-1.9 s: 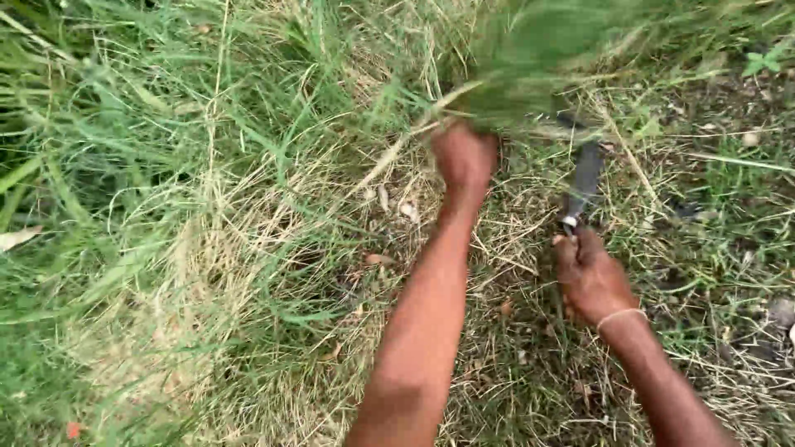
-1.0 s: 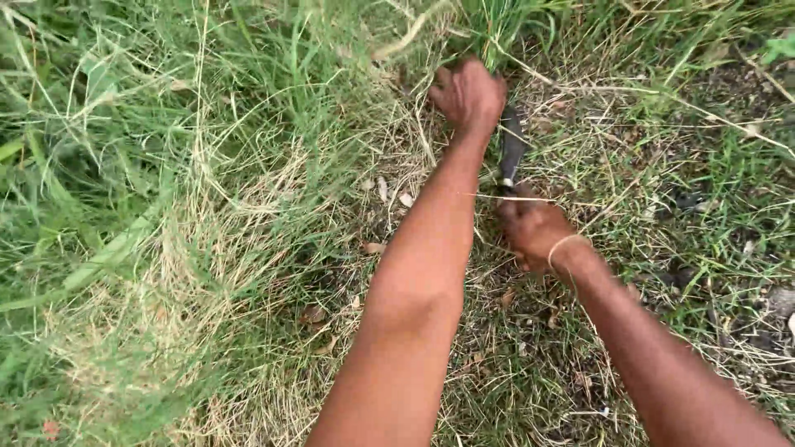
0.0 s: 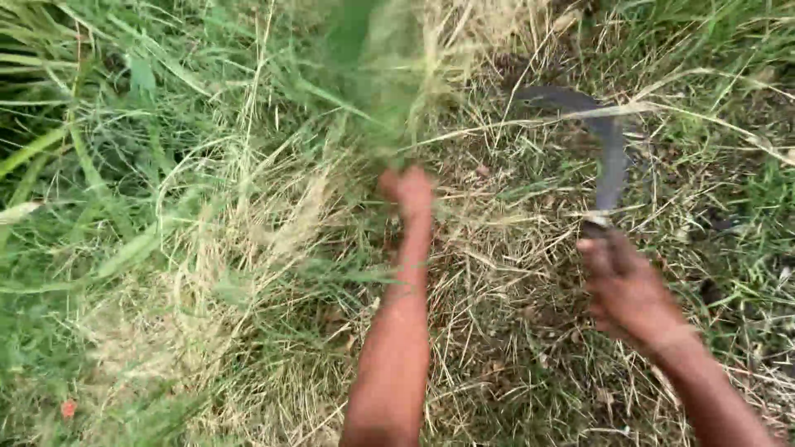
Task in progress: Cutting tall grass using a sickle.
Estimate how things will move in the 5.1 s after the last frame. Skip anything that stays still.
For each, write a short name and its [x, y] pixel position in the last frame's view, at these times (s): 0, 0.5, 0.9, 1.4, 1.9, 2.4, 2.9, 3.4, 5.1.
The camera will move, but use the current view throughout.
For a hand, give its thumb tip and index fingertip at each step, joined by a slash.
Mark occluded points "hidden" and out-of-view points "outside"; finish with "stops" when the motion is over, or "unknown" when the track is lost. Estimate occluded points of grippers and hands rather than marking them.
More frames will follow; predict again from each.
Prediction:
curved steel sickle: [612, 158] [494, 152] [498, 153] [526, 155] [487, 234] [551, 183] [465, 169] [510, 144] [468, 108]
bundle of green and dry grass: [373, 75] [410, 69] [435, 56] [360, 82] [405, 55] [330, 91] [367, 67] [321, 79] [319, 140]
left hand: [434, 155]/[433, 157] [432, 101]/[420, 101] [451, 93]/[421, 89] [399, 136]/[391, 126] [412, 119]/[404, 122] [371, 166]/[373, 170] [366, 142]/[363, 147] [375, 159]/[379, 157] [358, 214]/[360, 205]
right hand: [588, 248]/[587, 234] [481, 211]/[485, 197] [491, 214]/[495, 222] [508, 231]/[515, 208] [493, 295]/[506, 273] [542, 271]/[557, 258] [460, 225]/[450, 225] [531, 219]/[540, 215] [485, 168]/[479, 159]

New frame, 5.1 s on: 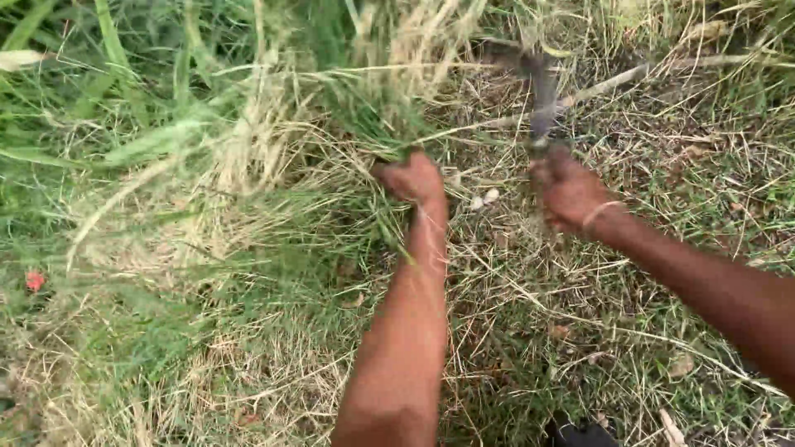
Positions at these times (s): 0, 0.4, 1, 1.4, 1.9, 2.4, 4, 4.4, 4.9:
curved steel sickle: [543, 99] [491, 130] [489, 156] [592, 187] [543, 169] [508, 138] [525, 187] [516, 191] [585, 218]
bundle of green and dry grass: [366, 81] [387, 47] [417, 34] [446, 4] [418, 98] [345, 134] [402, 147] [370, 168] [365, 124]
left hand: [384, 172]/[390, 163] [426, 99]/[424, 91] [463, 96]/[451, 107] [460, 95]/[456, 107] [457, 199]/[450, 201] [423, 203]/[419, 209] [448, 233]/[455, 210] [434, 238]/[396, 246] [400, 175]/[386, 169]
right hand: [539, 168]/[533, 156] [507, 181]/[514, 171] [502, 208]/[505, 185] [587, 273]/[590, 254] [554, 226]/[561, 224] [514, 208]/[520, 201] [544, 256]/[555, 255] [538, 255]/[548, 250] [634, 305]/[640, 286]

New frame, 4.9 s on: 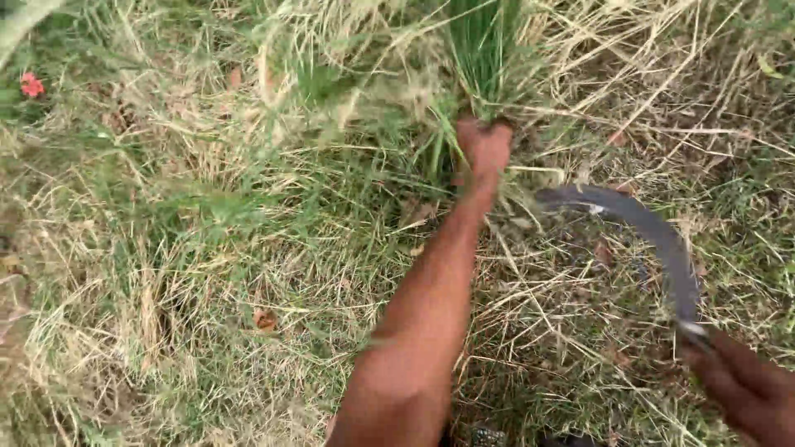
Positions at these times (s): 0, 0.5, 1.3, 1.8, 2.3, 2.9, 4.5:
curved steel sickle: [667, 248] [613, 152] [507, 207] [680, 224] [575, 194] [475, 218] [698, 226]
bundle of green and dry grass: [484, 50] [376, 73] [478, 66] [525, 93] [419, 123] [374, 93] [532, 93]
left hand: [496, 126]/[482, 114] [382, 163]/[401, 167] [480, 124]/[478, 128] [532, 168]/[515, 168] [432, 216]/[411, 218] [412, 157]/[383, 147] [557, 192]/[545, 176]
right hand: [682, 351]/[688, 333] [580, 243]/[588, 237] [506, 249]/[507, 248] [673, 310]/[675, 315] [572, 267]/[586, 269] [483, 269]/[482, 261] [691, 287]/[706, 320]

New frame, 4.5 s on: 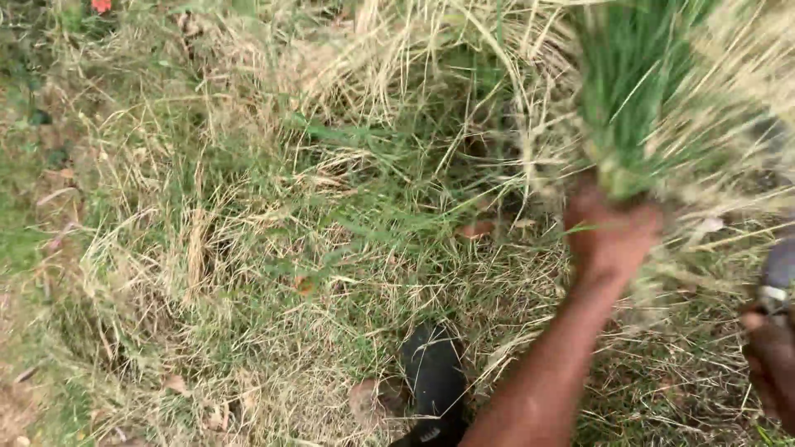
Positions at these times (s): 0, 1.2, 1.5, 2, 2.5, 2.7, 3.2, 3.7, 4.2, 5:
curved steel sickle: [779, 263] [544, 247] [585, 248] [661, 202] [596, 200] [502, 204] [489, 208] [609, 171] [617, 204] [550, 200]
bundle of green and dry grass: [640, 87] [474, 60] [423, 69] [549, 96] [452, 127] [350, 125] [417, 71] [414, 72] [433, 64] [428, 142]
left hand: [643, 202]/[630, 181] [459, 144]/[433, 134] [425, 150]/[402, 139] [523, 201]/[503, 202] [436, 233]/[428, 230] [363, 200]/[373, 189] [440, 131]/[406, 132] [427, 113]/[421, 113] [450, 106]/[447, 116] [495, 214]/[471, 211]
right hand: [753, 326]/[761, 364] [554, 312]/[556, 291] [617, 341]/[617, 340] [647, 279]/[655, 286] [596, 278]/[592, 268] [513, 261]/[512, 259] [491, 274]/[495, 253] [610, 267]/[610, 261] [626, 311]/[638, 309] [585, 248]/[587, 242]

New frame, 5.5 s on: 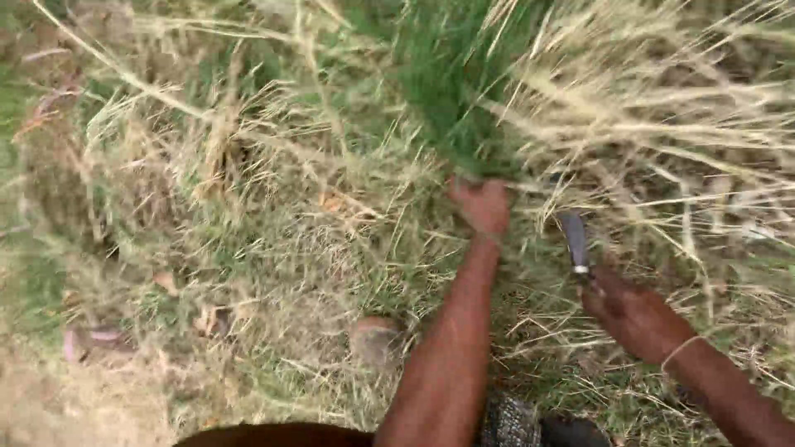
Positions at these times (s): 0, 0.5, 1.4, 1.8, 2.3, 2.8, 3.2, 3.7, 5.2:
curved steel sickle: [574, 238] [684, 255] [719, 206] [696, 103] outside outside outside outside [147, 48]
bundle of green and dry grass: [472, 81] [547, 46] outside outside outside outside outside [162, 4] [94, 120]
left hand: [512, 166]/[503, 164] [470, 77]/[467, 69] [503, 40]/[497, 22] outside outside outside [239, 41]/[234, 33] [124, 90]/[116, 96] [160, 178]/[156, 190]
right hand: [578, 286]/[577, 272] [671, 338]/[657, 316] [678, 256]/[682, 264] outside [652, 0]/[662, 41] outside [365, 38]/[393, 24] [357, 73]/[382, 54] [207, 86]/[215, 59]

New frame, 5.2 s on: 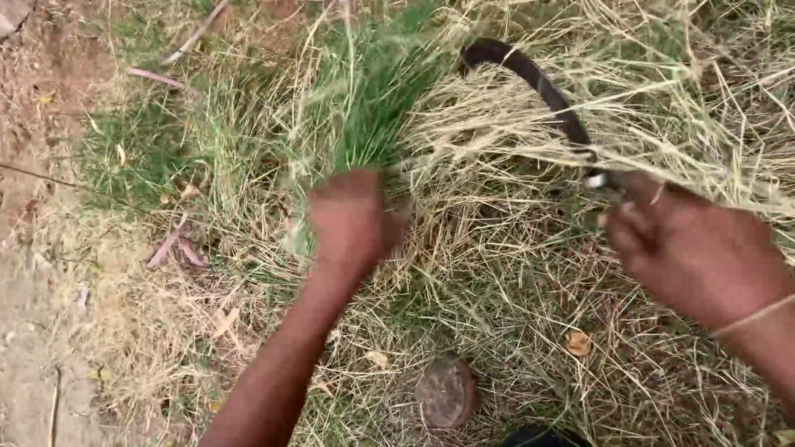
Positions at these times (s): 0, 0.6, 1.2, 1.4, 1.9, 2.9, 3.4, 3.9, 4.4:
curved steel sickle: [562, 114] [550, 116] [561, 122] [562, 139] [524, 180] outside [695, 238] [766, 152] hidden
bundle of green and dry grass: [391, 99] [288, 118] [229, 173] stops
tangle of dry grass stalks: hidden [728, 153] [728, 153] [728, 153] [728, 153] [693, 125] [659, 171] [704, 121] outside
left hand: [402, 198]/[374, 194] [339, 135]/[315, 117] [460, 192]/[492, 163] [391, 133]/[385, 108] [374, 153]/[364, 146] [526, 174]/[499, 146] [552, 275]/[535, 276] [708, 315]/[699, 265] [686, 296]/[721, 227]
right hand: [612, 210]/[623, 180] [618, 201]/[615, 167] [586, 215]/[594, 192] [589, 233]/[590, 212] [565, 252]/[559, 234] outside outside outside outside

